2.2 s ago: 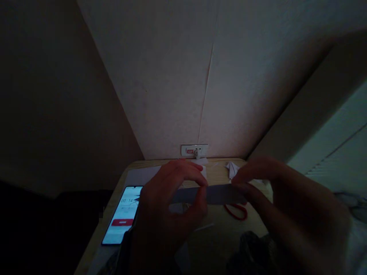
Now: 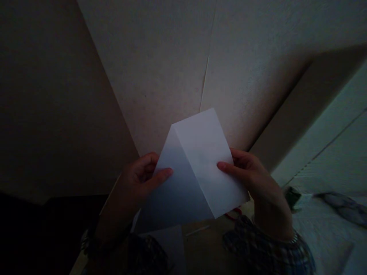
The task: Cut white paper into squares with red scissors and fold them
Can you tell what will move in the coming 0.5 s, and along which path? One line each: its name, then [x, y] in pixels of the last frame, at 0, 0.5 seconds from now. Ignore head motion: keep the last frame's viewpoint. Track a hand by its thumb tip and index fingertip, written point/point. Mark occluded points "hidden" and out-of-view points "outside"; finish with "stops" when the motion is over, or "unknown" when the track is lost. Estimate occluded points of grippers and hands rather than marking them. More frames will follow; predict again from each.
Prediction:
white paper sheet: [192, 174] [199, 185]
left hand: [176, 171]/[166, 173] [184, 187]/[183, 172]
right hand: [215, 164]/[210, 156] [215, 172]/[213, 162]

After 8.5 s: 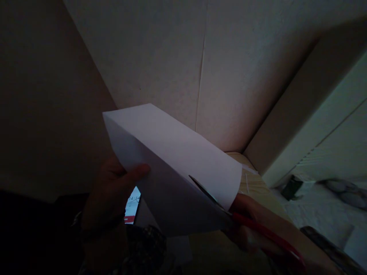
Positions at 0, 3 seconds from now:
white paper sheet: [176, 169] [169, 178]
right hand: [223, 232]/[197, 199] [228, 225]/[198, 210]

